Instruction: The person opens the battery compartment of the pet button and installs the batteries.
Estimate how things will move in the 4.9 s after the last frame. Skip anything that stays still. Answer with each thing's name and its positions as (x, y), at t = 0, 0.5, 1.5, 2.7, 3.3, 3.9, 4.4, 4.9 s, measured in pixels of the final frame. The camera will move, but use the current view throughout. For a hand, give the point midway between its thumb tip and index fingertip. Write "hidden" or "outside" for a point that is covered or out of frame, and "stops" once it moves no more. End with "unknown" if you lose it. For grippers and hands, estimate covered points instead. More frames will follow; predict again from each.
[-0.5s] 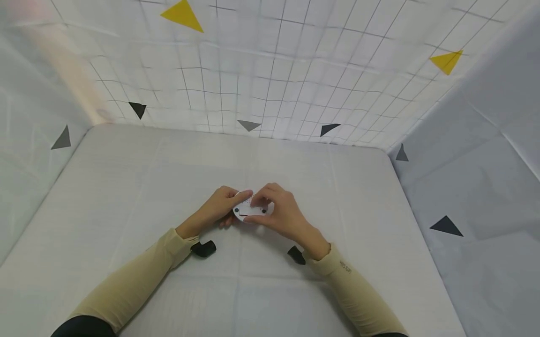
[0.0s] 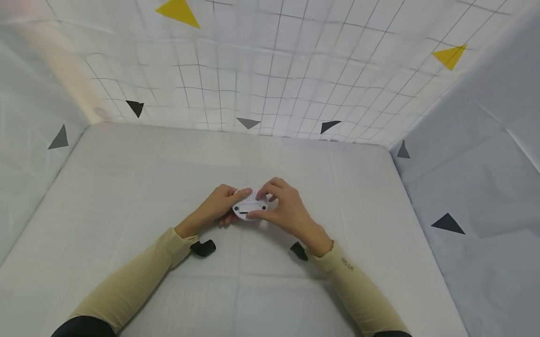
pink and white pet button: (251, 205) (251, 206) (250, 207) (248, 192) stops
left hand: (251, 202) (252, 203) (253, 205) (254, 190) (253, 190) (254, 193) (255, 195) (254, 190)
right hand: (259, 208) (256, 213) (254, 207) (261, 195) (260, 194) (259, 196) (260, 197) (272, 186)

